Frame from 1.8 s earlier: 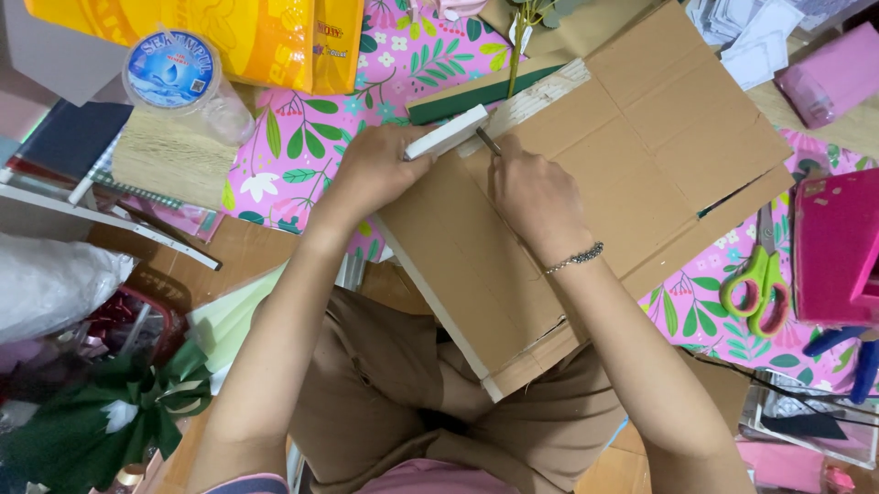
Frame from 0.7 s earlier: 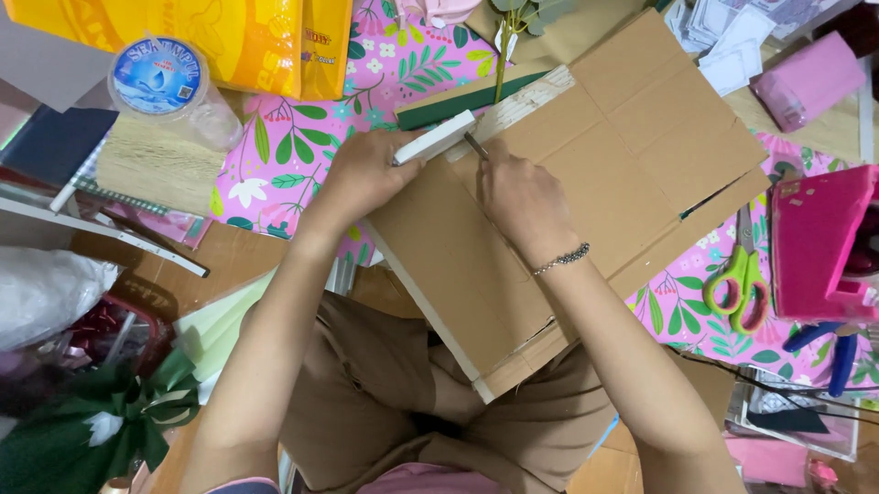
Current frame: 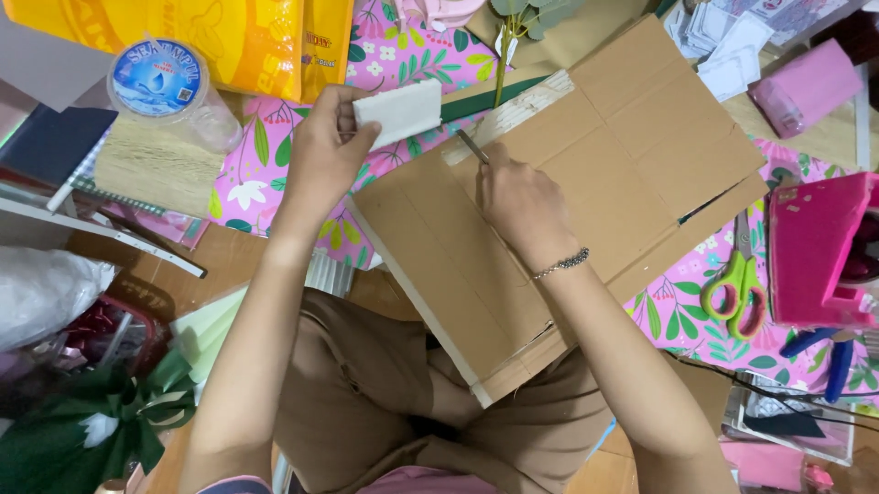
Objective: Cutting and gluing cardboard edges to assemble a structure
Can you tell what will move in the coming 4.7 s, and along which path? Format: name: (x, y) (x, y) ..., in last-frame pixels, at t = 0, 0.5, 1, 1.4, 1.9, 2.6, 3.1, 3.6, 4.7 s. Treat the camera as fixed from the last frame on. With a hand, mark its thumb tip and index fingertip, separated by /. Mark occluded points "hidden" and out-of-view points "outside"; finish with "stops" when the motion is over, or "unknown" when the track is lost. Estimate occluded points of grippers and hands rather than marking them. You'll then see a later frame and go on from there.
white foam block: (397, 114) (367, 126) stops
red utility knife: (486, 161) (482, 161) (488, 166) (501, 188) (533, 226) (576, 290) (598, 327) (614, 356) (643, 400)
left hand: (374, 129)/(369, 102) (461, 213)/(461, 174) (475, 207)/(465, 167) (474, 203)/(462, 167) (471, 204)/(465, 166) (479, 203)/(472, 167) (481, 205)/(470, 170) (486, 206)/(471, 170) (488, 209)/(474, 168)
right hand: (488, 169)/(500, 165) (483, 170)/(496, 169) (502, 168)/(505, 169) (511, 194)/(522, 195) (537, 233)/(549, 235) (589, 302)/(600, 308) (613, 337)/(620, 348) (619, 367)/(635, 376) (645, 404)/(659, 356)

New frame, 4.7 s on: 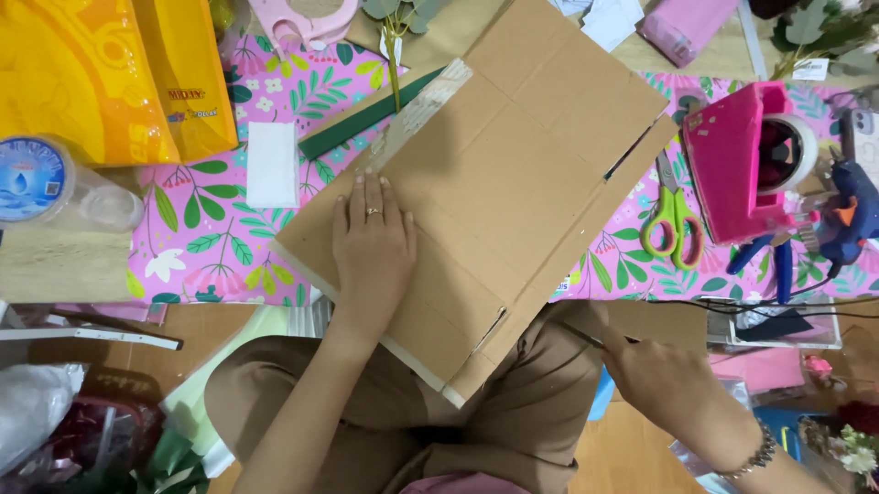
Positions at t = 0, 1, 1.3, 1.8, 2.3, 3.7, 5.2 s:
red utility knife: (607, 349) (410, 171) (405, 172) (397, 177) (411, 186) (477, 239) (543, 304)
left hand: (407, 214)/(380, 179) (402, 217)/(375, 174) (401, 216)/(375, 174) (404, 217)/(373, 174) (399, 208)/(368, 172) (399, 209)/(393, 173) (404, 206)/(401, 173)
right hand: (611, 352)/(610, 303) (402, 177)/(415, 172) (401, 177)/(414, 168) (396, 183)/(411, 173) (406, 192)/(425, 186) (471, 243)/(488, 244) (542, 312)/(561, 317)

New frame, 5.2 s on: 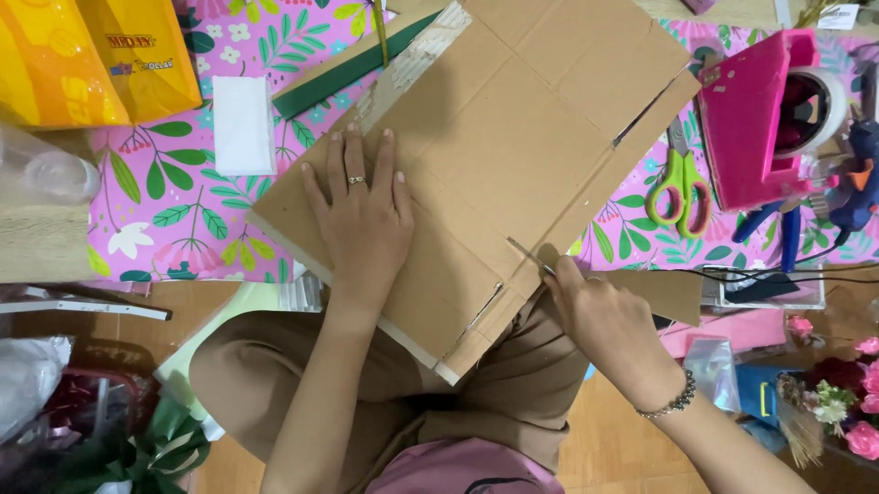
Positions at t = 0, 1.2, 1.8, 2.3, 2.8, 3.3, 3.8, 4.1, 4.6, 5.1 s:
red utility knife: (552, 273) (583, 307) (567, 300) (551, 282) (558, 293) (557, 291) (555, 288) (617, 307) (454, 161) (409, 132)
flattened brown cardboard sheet: (481, 159) (485, 158) (487, 153) (493, 147) (495, 148) (496, 148) (492, 145) (483, 159) (475, 160) (462, 157)
left hand: (398, 172)/(393, 134) (399, 173)/(388, 129) (403, 168)/(396, 128) (402, 170)/(393, 131) (410, 171)/(404, 130) (412, 169)/(403, 130) (413, 165)/(406, 126) (411, 177)/(363, 126) (404, 171)/(351, 129) (396, 169)/(345, 126)
right hand: (552, 281)/(572, 286) (586, 312)/(605, 307) (560, 304)/(570, 306) (558, 298)/(566, 301) (552, 294)/(558, 298) (554, 291)/(563, 295) (551, 290)/(557, 296) (605, 306)/(604, 301) (442, 168)/(459, 171) (408, 141)/(428, 137)

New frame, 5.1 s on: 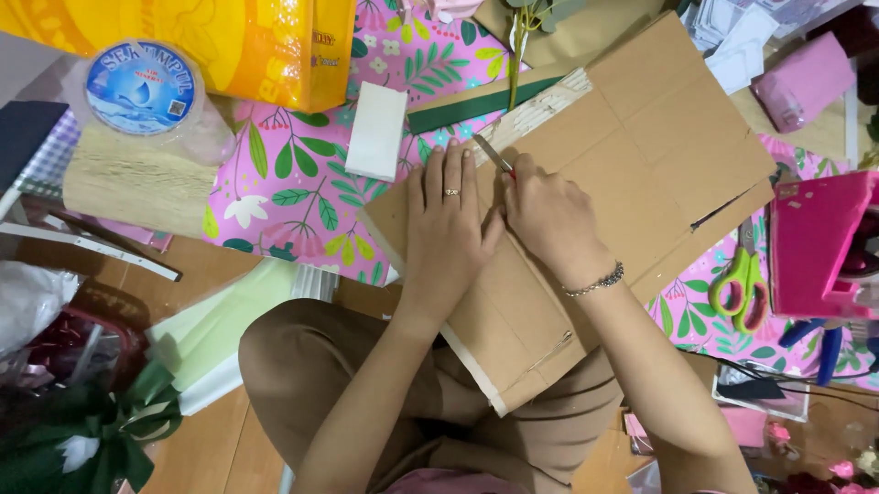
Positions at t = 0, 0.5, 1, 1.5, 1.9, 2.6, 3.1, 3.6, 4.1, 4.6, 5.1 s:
white foam block: (376, 130) (376, 130) (376, 130) (376, 130) (376, 130) (376, 130) (376, 130) (376, 130) (376, 130) (376, 130) (397, 135)
red utility knife: (511, 173) (514, 181) (600, 236) (602, 252) (601, 258) (592, 274) (593, 284) (606, 288) (605, 263) (612, 247) (612, 248)
flattened brown cardboard sheet: (569, 214) (571, 216) (568, 218) (564, 235) (565, 239) (561, 241) (562, 238) (556, 257) (559, 265) (565, 288) (565, 288)
left hand: (498, 205)/(469, 151) (500, 203)/(469, 154) (488, 203)/(461, 158) (486, 216)/(463, 172) (483, 227)/(458, 181) (480, 220)/(451, 178) (466, 194)/(450, 185) (457, 197)/(445, 195) (467, 205)/(453, 207) (440, 192)/(432, 184) (420, 178)/(393, 131)
right hand: (508, 181)/(525, 183) (514, 193)/(528, 192) (599, 193)/(579, 210) (607, 206)/(584, 222) (599, 211)/(581, 231) (583, 227)/(567, 247) (584, 239)/(566, 258) (602, 253)/(585, 267) (597, 235)/(582, 250) (598, 212)/(588, 228) (598, 212)/(587, 227)

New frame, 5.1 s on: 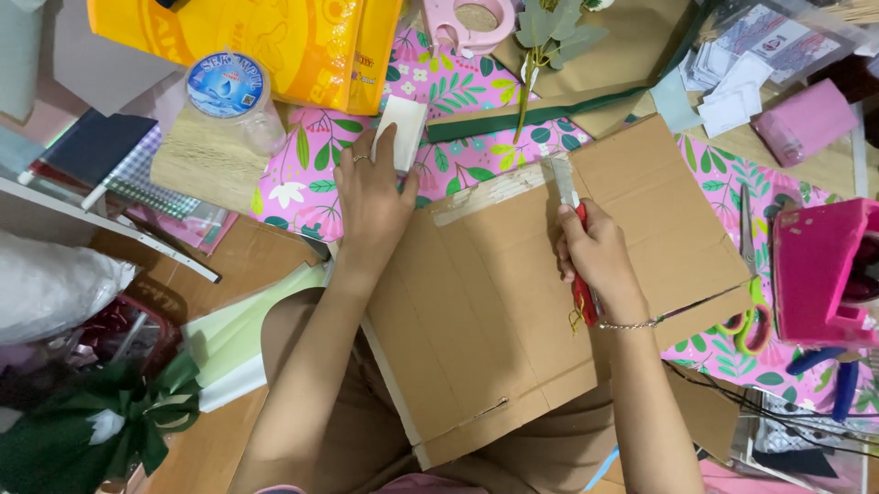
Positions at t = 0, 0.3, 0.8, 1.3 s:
white foam block: (398, 133) (437, 149) (479, 201) (485, 203)
left hand: (414, 169)/(394, 125) (420, 161)/(420, 147) (489, 144)/(454, 159) (511, 141)/(459, 160)

